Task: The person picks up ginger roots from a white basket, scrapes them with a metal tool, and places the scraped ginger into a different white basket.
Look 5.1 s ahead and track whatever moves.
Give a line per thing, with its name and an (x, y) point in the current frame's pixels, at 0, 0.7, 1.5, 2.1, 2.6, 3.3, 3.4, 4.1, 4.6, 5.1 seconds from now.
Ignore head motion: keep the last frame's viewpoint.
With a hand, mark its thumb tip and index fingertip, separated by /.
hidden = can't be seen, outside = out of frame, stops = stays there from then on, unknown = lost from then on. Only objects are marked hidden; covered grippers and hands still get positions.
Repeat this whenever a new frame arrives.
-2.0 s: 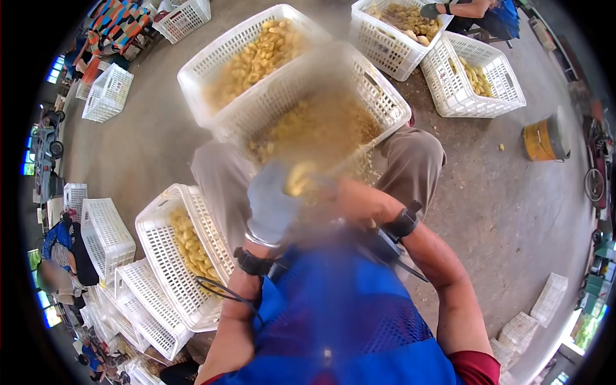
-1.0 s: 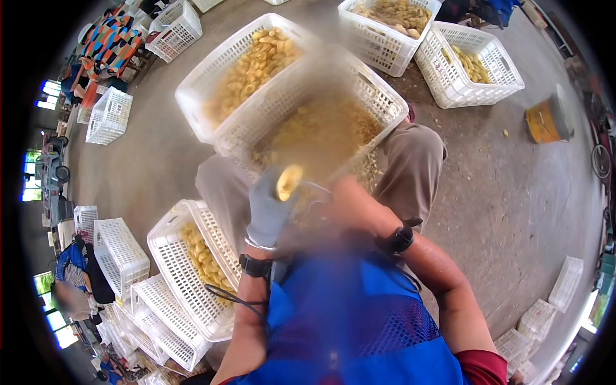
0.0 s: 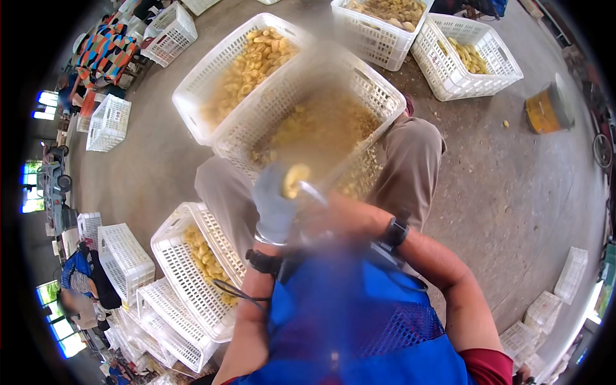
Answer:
yellow ginger root: (295, 180) (291, 176) (290, 190) (287, 188) (279, 198) (287, 194) (286, 193) (282, 188) (269, 189) (278, 191)
metal scraping tool with ring and curved blade: (315, 195) (309, 216) (320, 209) (317, 214) (309, 213) (309, 227) (311, 226) (307, 214) (326, 174) (315, 171)
left hand: (289, 182)/(288, 169) (285, 178)/(280, 163) (294, 205)/(293, 183) (299, 189)/(285, 161) (289, 197)/(292, 166) (283, 167)/(279, 154) (285, 170)/(284, 150) (282, 171)/(283, 160) (274, 161)/(271, 152) (272, 172)/(272, 157)
right hand: (315, 238)/(311, 231) (308, 236)/(308, 237) (320, 236)/(324, 237) (316, 246)/(314, 239) (314, 243)/(310, 239) (309, 244)/(308, 239) (314, 245)/(312, 239) (307, 240)/(309, 236) (310, 186)/(316, 188) (300, 182)/(310, 185)

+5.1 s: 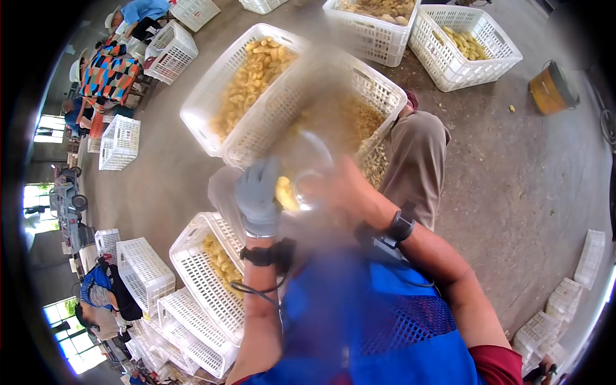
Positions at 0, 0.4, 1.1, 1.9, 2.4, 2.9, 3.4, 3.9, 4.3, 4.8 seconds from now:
yellow ginger root: (285, 193) (263, 195) (236, 199) (268, 200) (271, 198) (274, 201) (256, 196) (275, 187) (297, 188) (308, 190)
metal scraping tool with ring and curved blade: (318, 171) (318, 152) (312, 159) (300, 173) (300, 203) (301, 209) (314, 188) (318, 177) (335, 167) (334, 162)
left hand: (278, 175)/(277, 161) (255, 173)/(252, 161) (244, 171)/(237, 161) (275, 178)/(266, 159) (285, 183)/(280, 172) (278, 182)/(280, 170) (274, 182)/(269, 168) (288, 198)/(282, 176) (297, 199)/(286, 177) (319, 201)/(320, 182)
right hand: (304, 182)/(314, 185) (301, 164)/(309, 165) (298, 169)/(311, 171) (290, 186)/(294, 191) (306, 209)/(310, 202) (305, 218)/(314, 215) (307, 203)/(319, 204) (308, 195)/(312, 191) (325, 188)/(324, 177) (322, 165)/(324, 167)

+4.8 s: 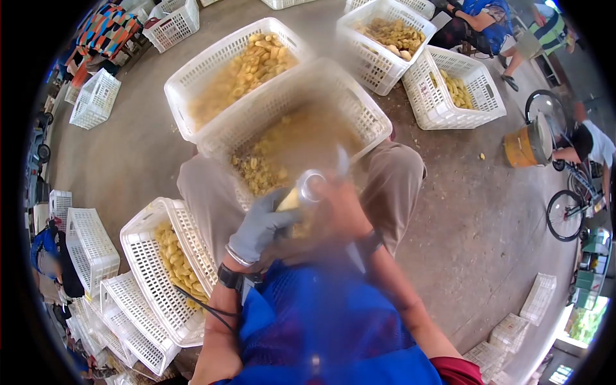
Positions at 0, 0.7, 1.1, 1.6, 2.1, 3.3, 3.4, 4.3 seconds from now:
yellow ginger root: (291, 200) (284, 201) (282, 205) (282, 206) (280, 203) (269, 197) (272, 199) (267, 201)
metal scraping tool with ring and curved blade: (323, 178) (309, 172) (294, 177) (321, 149) (312, 162) (327, 169) (319, 174) (336, 159)
left hand: (302, 213)/(302, 194) (289, 212)/(292, 203) (292, 215)/(293, 202) (278, 223)/(284, 202) (287, 216)/(283, 192) (253, 179)/(276, 177) (252, 180)/(278, 177) (247, 186)/(267, 182)
right hand: (313, 179)/(311, 180) (307, 170)/(309, 163) (289, 184)/(290, 176) (307, 159)/(311, 152) (298, 169)/(308, 173) (314, 172)/(312, 174) (304, 176)/(308, 178) (324, 154)/(329, 167)

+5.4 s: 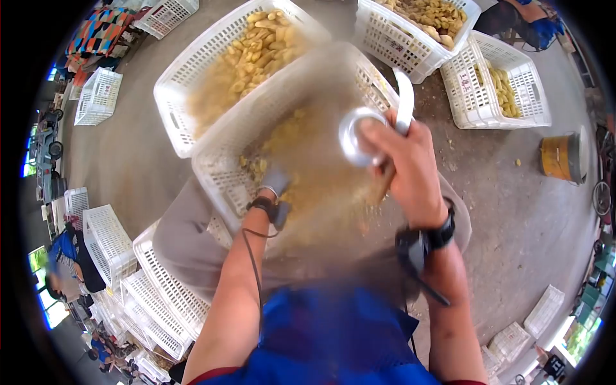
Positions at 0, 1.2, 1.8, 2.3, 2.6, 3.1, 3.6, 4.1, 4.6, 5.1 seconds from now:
yellow ginger root: hidden (249, 253) (211, 276) (227, 259) (241, 267) (257, 273) (265, 257) (268, 266) (259, 276) (259, 284)
metal scraping tool with ring and curved blade: (380, 127) (288, 242) (252, 208) (232, 239) (264, 232) (307, 185) (303, 236) (301, 251) (308, 241) (300, 249)
left hand: (293, 175)/(286, 171) (232, 256)/(247, 234) (195, 275)/(213, 258) (205, 260)/(222, 240) (224, 270)/(240, 251) (240, 272)/(253, 257) (252, 268)/(263, 240) (265, 279)/(264, 237) (260, 298)/(234, 225) (259, 309)/(234, 231)
right hand: (365, 119)/(369, 133) (269, 248)/(278, 238) (233, 223)/(247, 211) (225, 249)/(233, 234) (257, 238)/(264, 221) (280, 207)/(288, 193) (287, 250)/(297, 236) (285, 272)/(290, 255) (286, 249)/(293, 241) (279, 258)/(287, 240)

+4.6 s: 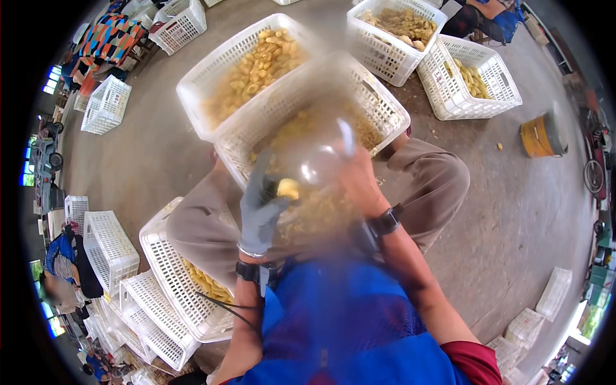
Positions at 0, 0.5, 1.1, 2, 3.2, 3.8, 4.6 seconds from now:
yellow ginger root: (288, 190) (289, 194) (286, 197) (295, 206) (286, 187) hidden hidden
metal scraping tool with ring and curved blade: (330, 154) (323, 161) (323, 154) (312, 160) (318, 173) (321, 173) (316, 168)
left hand: (290, 199)/(268, 153) (290, 207)/(267, 156) (285, 206)/(265, 156) (301, 220)/(274, 158) (294, 199)/(281, 173) (296, 194)/(301, 186) (296, 193)/(296, 182)
right hand: (313, 158)/(317, 160) (308, 165)/(312, 160) (309, 162)/(314, 154) (307, 172)/(308, 160) (310, 184)/(310, 181) (312, 180)/(315, 181) (306, 181)/(310, 176)

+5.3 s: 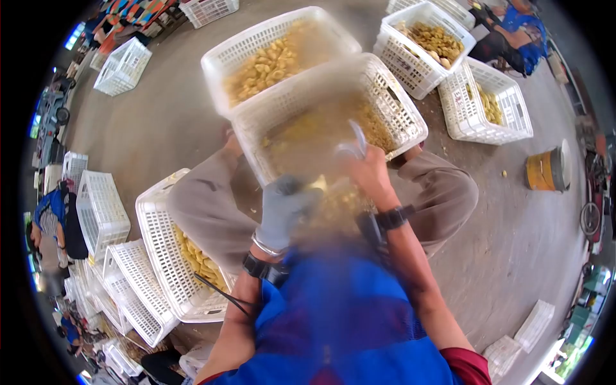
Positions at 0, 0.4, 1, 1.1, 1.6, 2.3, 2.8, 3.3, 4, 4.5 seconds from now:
yellow ginger root: (317, 185) (310, 189) (306, 180) (306, 178) (304, 183) (310, 179) (306, 177) (303, 177) (297, 172) (294, 171)
metal scraping tool with ring and curved blade: (352, 147) (340, 144) (347, 141) (341, 155) (357, 143) (339, 158) (325, 164) (321, 159) (317, 153) (311, 153)
left hand: (312, 193)/(312, 179) (311, 196)/(297, 150) (304, 182)/(302, 168) (298, 177)/(302, 166) (294, 183)/(297, 169) (304, 180)/(310, 171) (306, 181)/(305, 170) (307, 181)/(302, 171) (298, 176)/(293, 166) (292, 171)/(292, 166)
right hand: (336, 156)/(340, 143) (326, 161)/(329, 154) (327, 155)/(331, 149) (324, 164)/(328, 159) (338, 157)/(343, 148) (325, 166)/(325, 163) (320, 174)/(320, 167) (315, 166)/(313, 159) (306, 160)/(307, 159) (303, 161)/(305, 161)

